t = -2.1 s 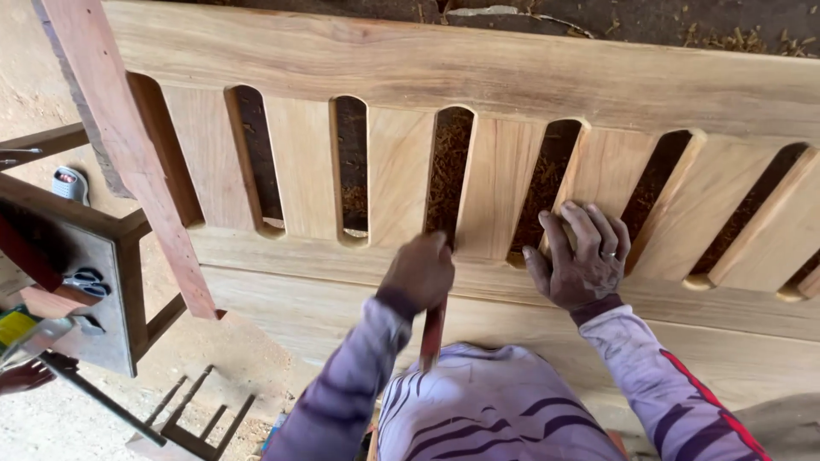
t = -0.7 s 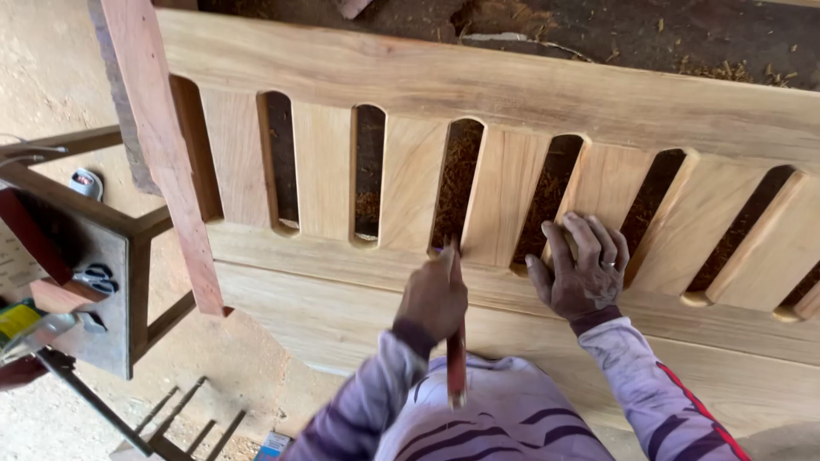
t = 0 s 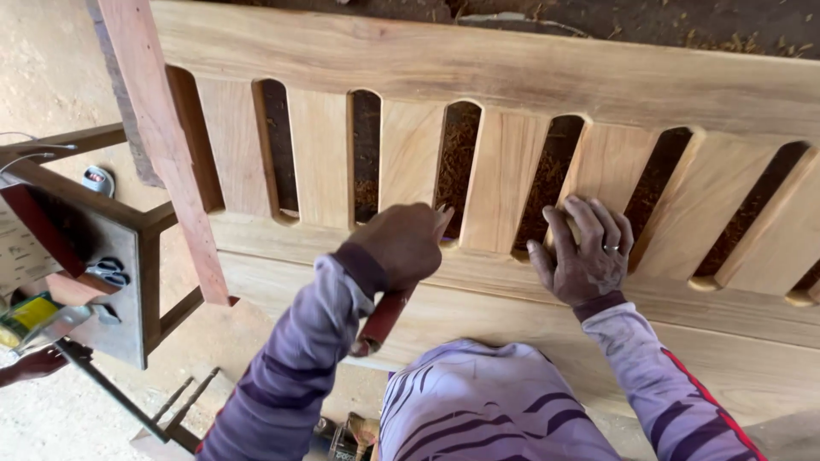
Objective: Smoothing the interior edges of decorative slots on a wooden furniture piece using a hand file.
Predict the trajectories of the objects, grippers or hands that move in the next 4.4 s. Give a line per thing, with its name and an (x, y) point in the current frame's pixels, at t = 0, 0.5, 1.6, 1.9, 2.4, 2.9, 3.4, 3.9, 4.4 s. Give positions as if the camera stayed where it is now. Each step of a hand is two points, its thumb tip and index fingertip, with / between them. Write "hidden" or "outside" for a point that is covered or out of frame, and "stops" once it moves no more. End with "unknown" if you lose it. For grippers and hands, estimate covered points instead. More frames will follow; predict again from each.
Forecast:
reddish-brown sandpaper-wrapped hand file: (395, 300) (407, 313) (430, 288) (440, 275) (405, 297) (429, 265) (418, 287) (428, 278) (419, 283)
left hand: (431, 249)/(425, 247) (442, 263)/(438, 262) (456, 250)/(451, 256) (458, 249)/(453, 250) (441, 253)/(440, 250) (450, 246)/(441, 252) (450, 251)/(442, 250) (457, 248)/(447, 249) (457, 254)/(450, 247)
right hand: (529, 246)/(546, 216) (534, 243)/(550, 214) (540, 241)/(554, 211) (541, 237)/(557, 207) stops

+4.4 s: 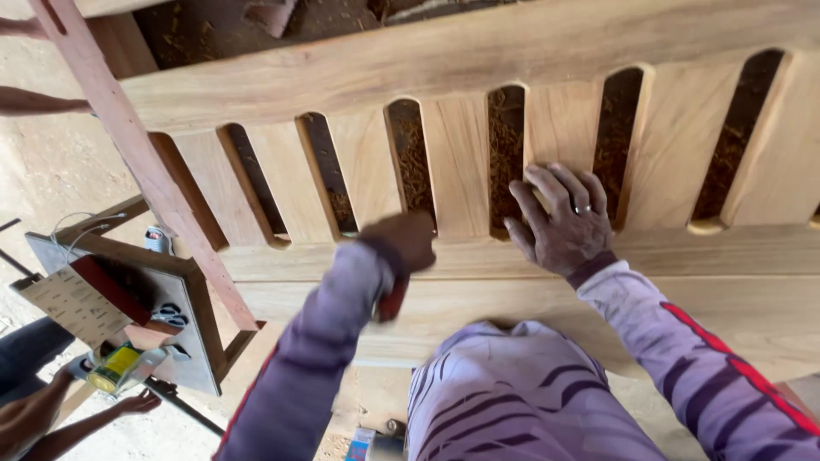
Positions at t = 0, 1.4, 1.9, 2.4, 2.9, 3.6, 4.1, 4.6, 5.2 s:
reddish-brown sandpaper-wrapped hand file: (396, 289) (405, 275) (394, 268) (397, 286) (370, 309) (374, 321) (394, 309) (412, 285) (396, 268)
left hand: (427, 255)/(424, 250) (424, 242)/(417, 245) (423, 242)/(415, 242) (422, 253)/(418, 246) (404, 258)/(409, 249) (404, 268)/(421, 241) (400, 289)/(414, 235) (414, 279)/(414, 241) (403, 274)/(409, 240)

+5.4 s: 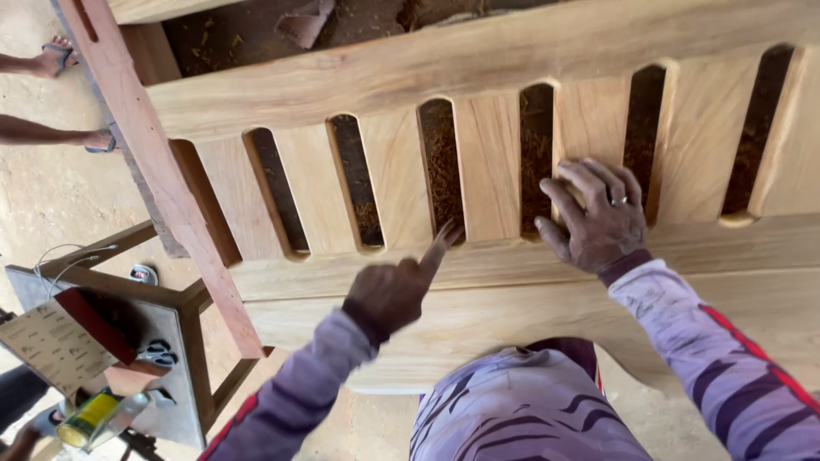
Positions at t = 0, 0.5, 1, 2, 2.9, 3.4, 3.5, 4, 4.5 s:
reddish-brown sandpaper-wrapped hand file: (416, 275) (415, 282) (418, 268) (413, 275) (409, 278) (404, 292) (411, 297) (412, 317) (433, 309)
left hand: (415, 275)/(435, 235) (415, 288)/(432, 242) (422, 287)/(431, 241) (414, 278)/(433, 233) (413, 274)/(434, 231) (422, 256)/(439, 211) (424, 268)/(444, 219) (439, 269)/(449, 228) (444, 267)/(446, 228)

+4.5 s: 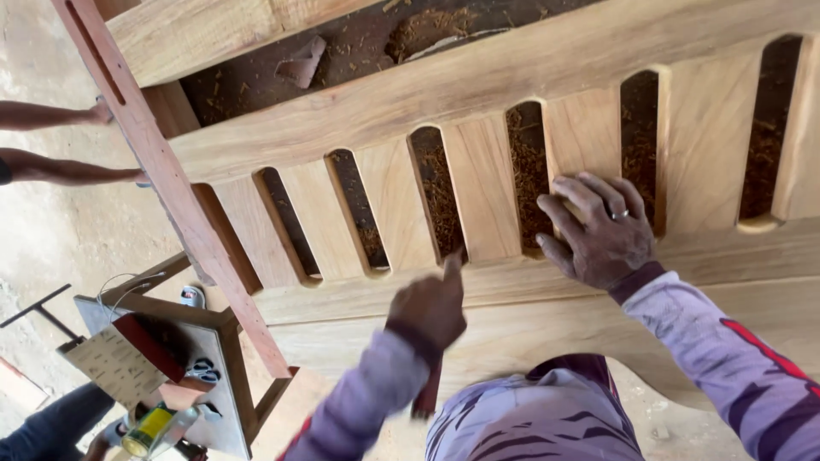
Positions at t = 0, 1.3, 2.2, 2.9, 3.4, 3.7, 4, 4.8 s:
reddish-brown sandpaper-wrapped hand file: (437, 346) (434, 320) (417, 339) (422, 348) (426, 344) (424, 341) (432, 343) (406, 340)
left hand: (445, 304)/(447, 263) (434, 324)/(427, 260) (434, 294)/(437, 285) (435, 287)/(439, 279) (437, 283)/(438, 281) (438, 282)/(439, 280) (441, 287)/(441, 278) (437, 278)/(434, 278)
right hand: (540, 241)/(542, 206) (528, 247)/(532, 219) (525, 249)/(527, 220) (525, 253)/(524, 222) (525, 248)/(528, 216) stops

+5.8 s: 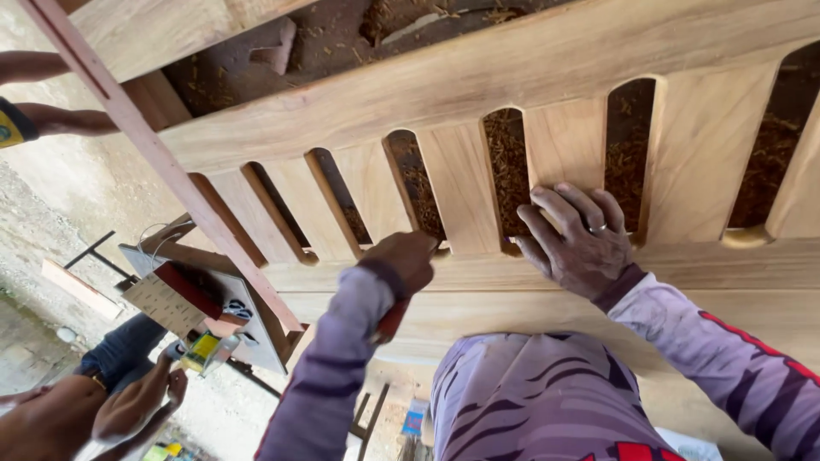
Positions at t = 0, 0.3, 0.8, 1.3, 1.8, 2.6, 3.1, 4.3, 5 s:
reddish-brown sandpaper-wrapped hand file: (397, 310) (402, 332) (419, 326) (418, 298) (415, 338) (416, 297) (410, 317) (394, 328) (404, 295)
left hand: (424, 268)/(424, 264) (425, 280)/(426, 272) (433, 273)/(436, 265) (439, 264)/(440, 264) (432, 275)/(431, 268) (433, 263)/(430, 262) (436, 268)/(434, 268) (429, 275)/(430, 265) (434, 261)/(432, 259)

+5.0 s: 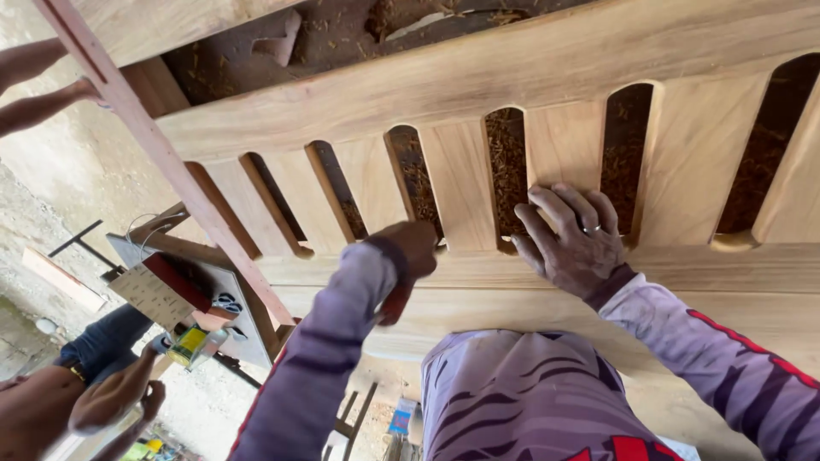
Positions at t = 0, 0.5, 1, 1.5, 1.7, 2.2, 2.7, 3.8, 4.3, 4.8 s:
reddish-brown sandpaper-wrapped hand file: (398, 296) (399, 279) (408, 276) (387, 276) (400, 270) (417, 282) (419, 338) (427, 311) (308, 333) (332, 321)
left hand: (428, 262)/(426, 261) (432, 247)/(425, 249) (435, 250)/(423, 265) (427, 256)/(417, 262) (433, 252)/(421, 265) (440, 252)/(435, 258) (427, 296)/(435, 253) (418, 318)/(425, 271) (318, 355)/(313, 311) (335, 342)/(327, 301)
right hand: (513, 242)/(520, 214) (515, 241)/(521, 212) (515, 238)/(520, 212) (517, 240)/(522, 211) (517, 240)/(523, 211) (518, 240)/(526, 213) (520, 245)/(528, 216) (524, 250)/(531, 223) (449, 310)/(454, 276) (436, 319)/(436, 280)

